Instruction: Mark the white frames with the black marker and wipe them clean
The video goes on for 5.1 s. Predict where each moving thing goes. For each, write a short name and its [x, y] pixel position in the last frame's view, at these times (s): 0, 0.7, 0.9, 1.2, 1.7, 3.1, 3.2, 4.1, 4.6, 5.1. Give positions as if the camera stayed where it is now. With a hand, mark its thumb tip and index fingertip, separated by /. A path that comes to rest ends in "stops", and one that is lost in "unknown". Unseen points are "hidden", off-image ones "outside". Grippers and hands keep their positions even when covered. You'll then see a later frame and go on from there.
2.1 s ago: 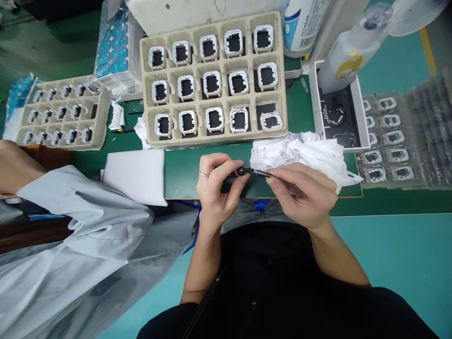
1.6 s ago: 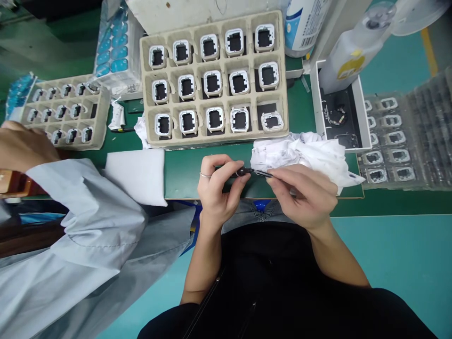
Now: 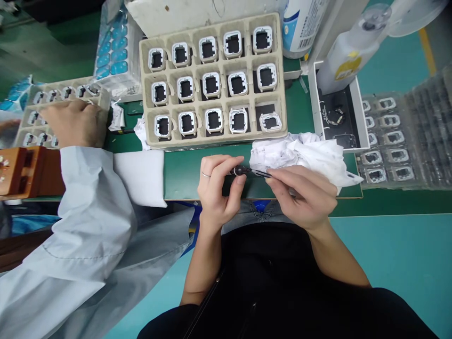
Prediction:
black tweezers: [273, 178] [273, 177] [272, 178] [272, 178] [272, 178] [274, 173] [275, 174] [273, 175] [272, 174] [345, 123]
right hand: [266, 176]/[264, 173] [268, 176]/[264, 174] [267, 176]/[263, 174] [267, 177]/[263, 176] [266, 177]/[263, 175] [276, 178]/[266, 164] [273, 176]/[265, 167] [270, 175]/[264, 172] [272, 176]/[263, 170] [333, 126]/[323, 106]

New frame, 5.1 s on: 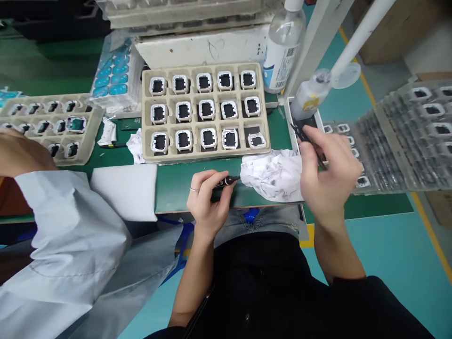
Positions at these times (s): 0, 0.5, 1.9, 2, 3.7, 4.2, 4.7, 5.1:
black marker: [221, 186] [222, 186] [276, 209] [290, 213] [291, 207] [303, 202] [316, 197] [326, 193]
black tweezers: [308, 143] [296, 129] [306, 138] stops
white square frame: [160, 142] [160, 142] [160, 142] [160, 142] [231, 175] [228, 172] [225, 172] [220, 173]
right hand: [302, 145]/[294, 130] [297, 133]/[290, 128] [254, 206]/[259, 197] [270, 203]/[277, 191] [260, 198]/[255, 191] unknown

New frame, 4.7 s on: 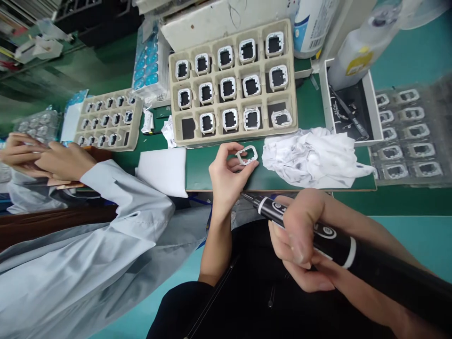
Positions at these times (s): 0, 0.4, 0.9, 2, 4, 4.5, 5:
black marker: [354, 179] [370, 174] [309, 176] [313, 186] [293, 181] [294, 179] [289, 183]
left hand: [260, 160]/[241, 151] [263, 159]/[239, 150] [268, 163]/[253, 148] [264, 171]/[240, 159] [260, 167]/[253, 150] stops

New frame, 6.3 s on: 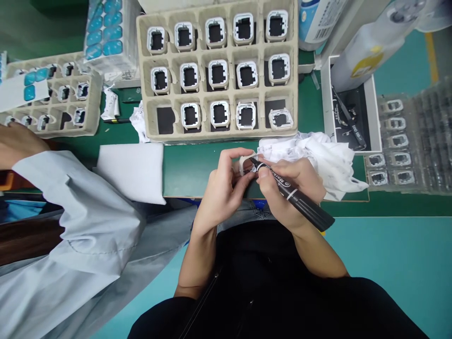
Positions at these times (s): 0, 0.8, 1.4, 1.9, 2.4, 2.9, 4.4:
black marker: [292, 194] [324, 210] [321, 168] [381, 174] [413, 203] [390, 210] [382, 213]
white square frame: [247, 165] [244, 162] [242, 162] [242, 163] [282, 178] [326, 178] [317, 201]
crumpled white cloth: [311, 158] [311, 158] [311, 158] [308, 166] [328, 169] [317, 162] [326, 172]
left hand: [252, 173]/[250, 155] [256, 172]/[246, 151] [254, 170]/[243, 150] [255, 172]/[242, 152] [304, 189]/[288, 162] [346, 191]/[331, 164] [310, 209]/[326, 193]
right hand: [258, 170]/[269, 179] [291, 200]/[301, 173] [310, 153]/[312, 148] [349, 166]/[371, 155] [390, 182]/[404, 181] [348, 188]/[382, 187] [357, 188]/[381, 187]

